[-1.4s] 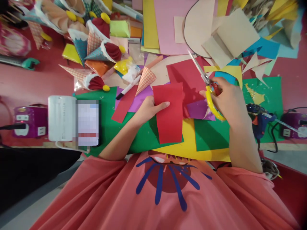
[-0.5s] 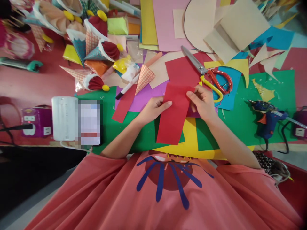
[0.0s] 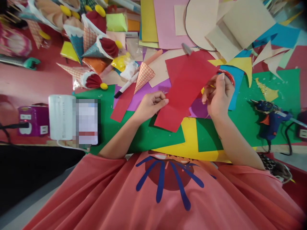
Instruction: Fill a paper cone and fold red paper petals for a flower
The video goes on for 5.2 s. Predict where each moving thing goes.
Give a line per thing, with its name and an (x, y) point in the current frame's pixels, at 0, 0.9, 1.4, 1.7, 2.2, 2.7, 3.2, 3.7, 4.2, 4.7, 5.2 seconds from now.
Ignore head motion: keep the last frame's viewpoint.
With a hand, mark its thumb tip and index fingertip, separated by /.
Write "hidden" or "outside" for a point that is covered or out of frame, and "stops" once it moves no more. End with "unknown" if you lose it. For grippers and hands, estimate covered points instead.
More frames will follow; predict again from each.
red paper strip: (185, 91) (172, 89) (181, 91) (182, 92) (178, 115) (196, 117) stops
left hand: (170, 101)/(162, 104) (158, 85)/(154, 86) (159, 95)/(159, 108) (170, 103)/(174, 118) (160, 123)/(161, 138) (172, 124)/(179, 140) (174, 134)/(179, 125) (178, 132)/(181, 118) (178, 132)/(182, 117) (179, 133)/(179, 116) (177, 132)/(177, 116)
right hand: (220, 72)/(208, 84) (189, 100)/(186, 98) (205, 84)/(197, 82) (192, 104)/(186, 93) (196, 119)/(184, 114) (184, 131)/(180, 125) (184, 122)/(183, 125) (184, 123)/(185, 122) (185, 124)/(181, 114) stops

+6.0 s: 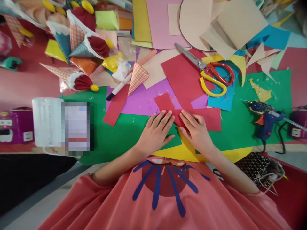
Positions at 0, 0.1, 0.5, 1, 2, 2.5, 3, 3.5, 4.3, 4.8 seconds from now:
left hand: (174, 134)/(174, 117) (174, 134)/(174, 117) (174, 133)/(173, 117) (174, 132)/(173, 116) (165, 131)/(168, 116) (167, 133)/(168, 115) (167, 134)/(169, 117) (169, 137)/(175, 124) (167, 132)/(169, 117) (168, 131)/(169, 117)
right hand: (180, 127)/(177, 114) (180, 127)/(178, 114) (179, 127)/(178, 115) (177, 129)/(178, 115) (177, 130)/(179, 115) (177, 130)/(178, 115) (177, 130)/(178, 115) (177, 130)/(178, 115) (182, 133)/(174, 123) (191, 136)/(182, 129)

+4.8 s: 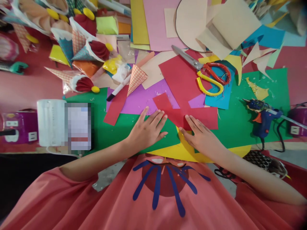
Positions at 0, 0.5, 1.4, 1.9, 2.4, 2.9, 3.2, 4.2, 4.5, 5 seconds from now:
red paper strip: (189, 118) (189, 118) (187, 119) (177, 94) (169, 111) (174, 108) (173, 108) (171, 115) stops
left hand: (167, 130)/(167, 117) (164, 127)/(166, 116) (167, 127)/(170, 114) (166, 93)/(167, 81) (165, 93)/(166, 93) (168, 101)/(168, 93) (167, 100)/(166, 96) (170, 101)/(170, 100) (170, 99)/(170, 100) (170, 98)/(170, 100)
right hand: (190, 135)/(181, 129) (190, 137)/(183, 131) (186, 110)/(186, 111) (184, 92)/(187, 94) (176, 105)/(173, 96) (179, 101)/(177, 90) (178, 100)/(178, 89) (176, 103)/(175, 102) (177, 102)/(176, 102) (178, 101)/(177, 104)

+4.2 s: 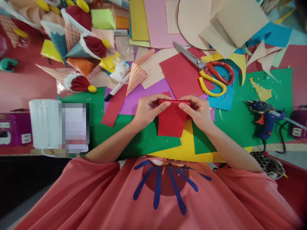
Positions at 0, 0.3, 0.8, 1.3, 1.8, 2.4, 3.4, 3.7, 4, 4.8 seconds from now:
left hand: (172, 102)/(171, 101) (171, 101)/(171, 100) (171, 99)/(171, 101) (169, 98)/(168, 100) (171, 101)/(170, 102) (170, 101)/(168, 105) (169, 102)/(166, 106) (168, 100)/(166, 105) (169, 104)/(167, 109) (163, 103)/(163, 108)
right hand: (178, 104)/(176, 103) (179, 103)/(177, 103) (179, 102)/(178, 105) (181, 101)/(180, 103) (179, 103)/(178, 106) (179, 103)/(176, 106) (179, 103)/(181, 107) (180, 103)/(182, 107) (178, 105)/(180, 109) (183, 103)/(185, 107)

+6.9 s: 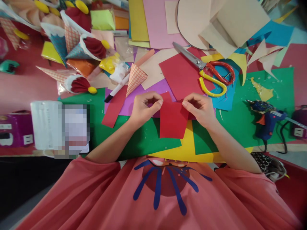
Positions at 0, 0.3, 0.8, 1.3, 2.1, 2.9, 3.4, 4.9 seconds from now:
red paper strip: (173, 119) (172, 120) (171, 126) (169, 114) (166, 111) (185, 119) (178, 77) (174, 96)
left hand: (161, 101)/(160, 105) (166, 100)/(162, 105) (171, 103)/(162, 112) (158, 90)/(153, 101) (161, 88)/(155, 97) (166, 104)/(173, 103) (165, 93)/(158, 100) (169, 104)/(171, 90)
right hand: (181, 101)/(184, 107) (181, 103)/(183, 108) (177, 108)/(180, 112) (182, 105)/(180, 93) (183, 103)/(178, 93) (183, 98)/(179, 99) unknown

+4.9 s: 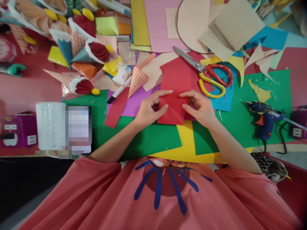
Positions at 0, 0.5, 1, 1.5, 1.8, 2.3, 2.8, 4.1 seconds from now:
red paper strip: (174, 97) (170, 97) (170, 95) (168, 93) (169, 91) (173, 98) stops
scissors with yellow and red handles: (202, 69) (202, 69) (202, 70) (234, 67) (250, 107) (221, 119) (218, 118) (218, 117)
left hand: (169, 105)/(172, 92) (169, 103)/(170, 89) (169, 103)/(170, 88) (166, 104)/(166, 84) (166, 108)/(166, 85) (169, 114)/(171, 91) (170, 115)/(172, 92) (169, 116)/(174, 91)
right hand: (180, 105)/(178, 97) (190, 94)/(188, 84) (205, 84)/(203, 62) (224, 82)/(224, 65) (237, 117)/(241, 99) (217, 131)/(215, 110) (212, 131)/(210, 112) (213, 131)/(210, 112)

